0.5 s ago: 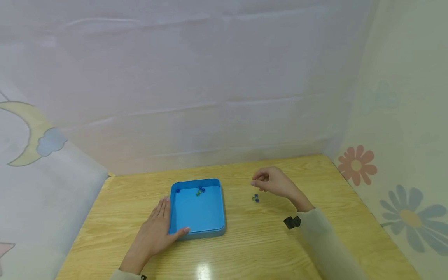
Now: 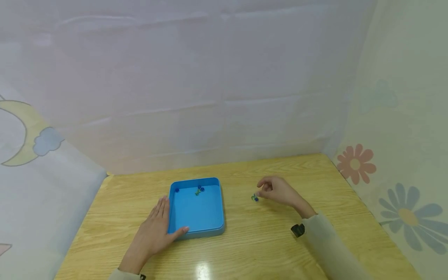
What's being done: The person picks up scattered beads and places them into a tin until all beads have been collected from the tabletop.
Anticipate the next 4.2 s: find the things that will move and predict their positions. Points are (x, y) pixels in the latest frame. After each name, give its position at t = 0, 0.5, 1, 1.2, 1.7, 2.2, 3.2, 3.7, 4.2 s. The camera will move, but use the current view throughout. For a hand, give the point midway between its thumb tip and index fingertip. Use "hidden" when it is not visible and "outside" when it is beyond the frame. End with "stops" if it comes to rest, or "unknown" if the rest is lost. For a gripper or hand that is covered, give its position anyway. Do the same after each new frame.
blue glass bead: (256, 199) (256, 199) (256, 199) (256, 199) (256, 198) (255, 199) (256, 198) (252, 195) (245, 192)
right hand: (262, 192) (263, 202) (262, 204) (261, 204) (260, 203) (260, 203) (261, 203) (257, 200) (250, 197)

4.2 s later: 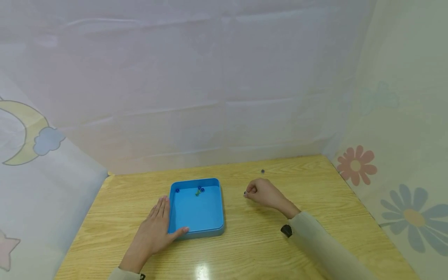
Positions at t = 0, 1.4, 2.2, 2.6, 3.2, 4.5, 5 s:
blue glass bead: (245, 193) (203, 188) (187, 193) (184, 197) (184, 199) (196, 198) (196, 198)
right hand: (250, 198) (208, 193) (191, 197) (187, 201) (188, 205) (187, 200) (199, 190)

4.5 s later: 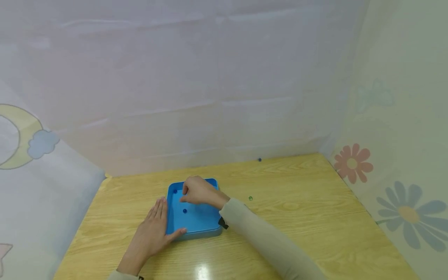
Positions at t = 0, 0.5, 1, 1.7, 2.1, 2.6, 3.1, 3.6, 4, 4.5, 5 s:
right hand: (185, 201) (196, 190) (213, 186) (239, 189) (245, 191) (251, 195) (257, 200) (256, 200) stops

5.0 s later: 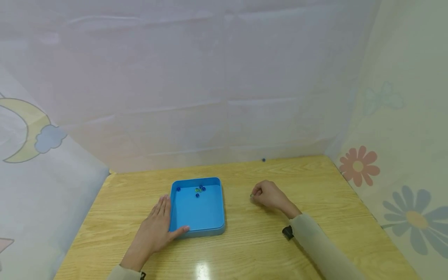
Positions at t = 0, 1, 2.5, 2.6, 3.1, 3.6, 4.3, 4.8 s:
green glass bead: (252, 196) (238, 190) (208, 195) (206, 195) (195, 197) (189, 199) (185, 203) (185, 205)
right hand: (256, 200) (242, 194) (211, 199) (209, 199) (198, 202) (192, 203) (190, 208) (189, 208)

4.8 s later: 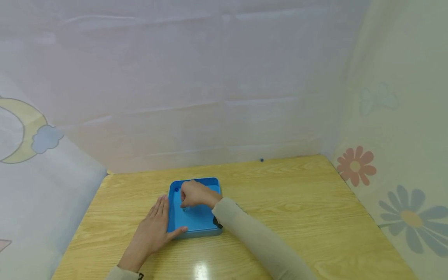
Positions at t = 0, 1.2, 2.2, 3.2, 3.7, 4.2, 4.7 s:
green glass bead: (183, 205) (193, 197) stops
right hand: (186, 208) (220, 176) (264, 167) (267, 166) (268, 161) stops

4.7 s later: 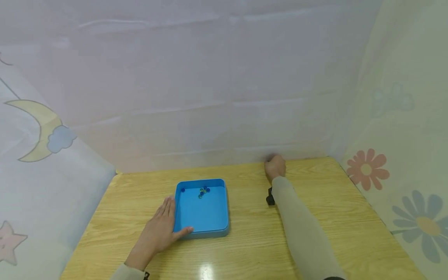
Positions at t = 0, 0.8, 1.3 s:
blue glass bead: hidden (259, 161) (246, 161)
right hand: (273, 164) (264, 165) (250, 165)

